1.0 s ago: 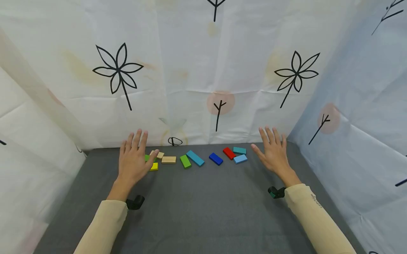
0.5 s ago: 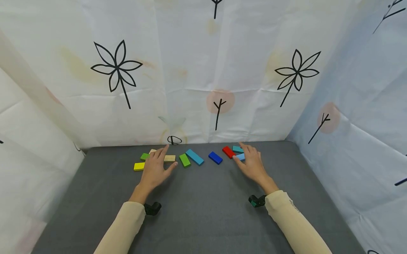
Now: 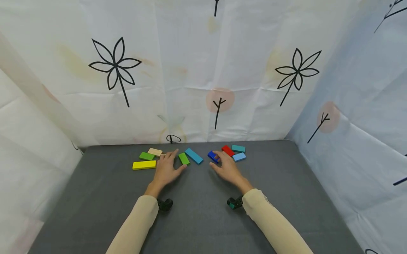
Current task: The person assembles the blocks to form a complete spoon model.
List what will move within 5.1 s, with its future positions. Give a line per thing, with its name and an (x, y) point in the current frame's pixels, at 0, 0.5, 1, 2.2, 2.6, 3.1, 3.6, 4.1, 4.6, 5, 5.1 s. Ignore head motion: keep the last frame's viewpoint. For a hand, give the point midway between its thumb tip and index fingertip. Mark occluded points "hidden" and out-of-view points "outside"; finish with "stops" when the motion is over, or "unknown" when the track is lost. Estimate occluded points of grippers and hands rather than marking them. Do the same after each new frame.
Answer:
long cyan block: (194, 156) (194, 156) (194, 156) (192, 156) (192, 156) (192, 157) (197, 153) (201, 174) stops
right hand: (211, 158) (201, 159) (195, 155) (189, 156) (189, 156) (190, 157) (195, 154) (198, 175) stops

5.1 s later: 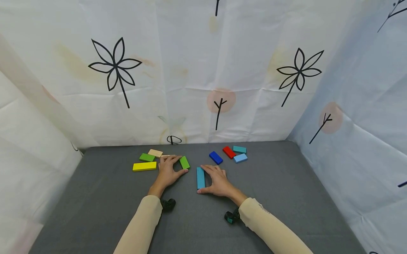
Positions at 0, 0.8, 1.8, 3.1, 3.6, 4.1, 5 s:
green block: (184, 163) (184, 163) (183, 161) (185, 162) (186, 162) (197, 162) (200, 163)
left hand: (183, 164) (183, 164) (182, 164) (181, 164) (182, 163) (193, 163) (195, 167)

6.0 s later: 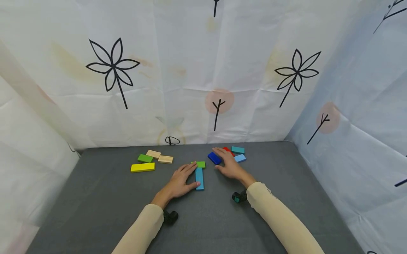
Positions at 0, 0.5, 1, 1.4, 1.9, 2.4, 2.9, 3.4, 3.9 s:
dark blue block: (214, 158) (214, 159) (213, 161) (208, 182) (202, 200) stops
right hand: (213, 159) (212, 159) (211, 162) (205, 183) (199, 202) stops

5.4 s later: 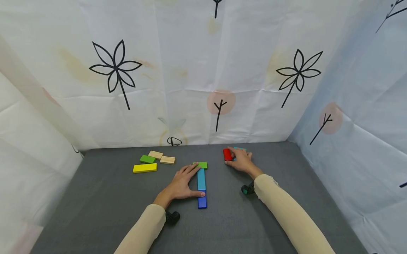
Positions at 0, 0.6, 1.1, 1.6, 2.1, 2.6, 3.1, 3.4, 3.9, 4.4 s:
red block: (228, 155) (227, 157) (221, 168) (209, 205) (206, 219) (204, 219) stops
right hand: (226, 155) (225, 157) (218, 170) (203, 206) (200, 222) (198, 223) (197, 223) (196, 223) (200, 215) (207, 188)

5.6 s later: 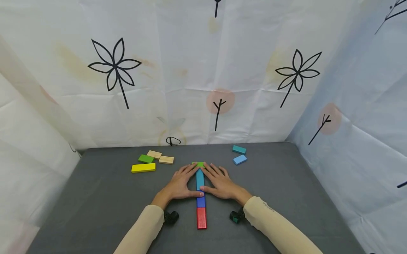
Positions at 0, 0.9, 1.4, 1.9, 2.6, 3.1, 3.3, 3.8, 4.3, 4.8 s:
long yellow block: (144, 168) (144, 168) (145, 168) (152, 168) (188, 155) (197, 157) stops
left hand: (201, 180) (146, 165) (135, 170) (142, 168) (179, 155) (189, 157) (189, 158) (189, 160) (189, 160) (194, 166)

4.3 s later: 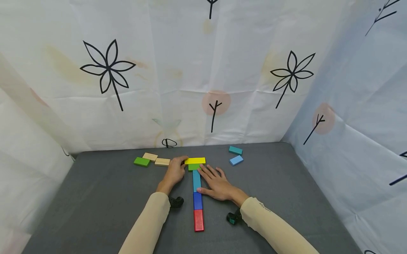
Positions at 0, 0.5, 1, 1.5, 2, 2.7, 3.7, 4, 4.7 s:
short light blue block: (237, 160) (237, 160) (237, 160) (237, 160) (236, 160) (208, 151) (204, 152) stops
left hand: (185, 161) (190, 168) (193, 172) stops

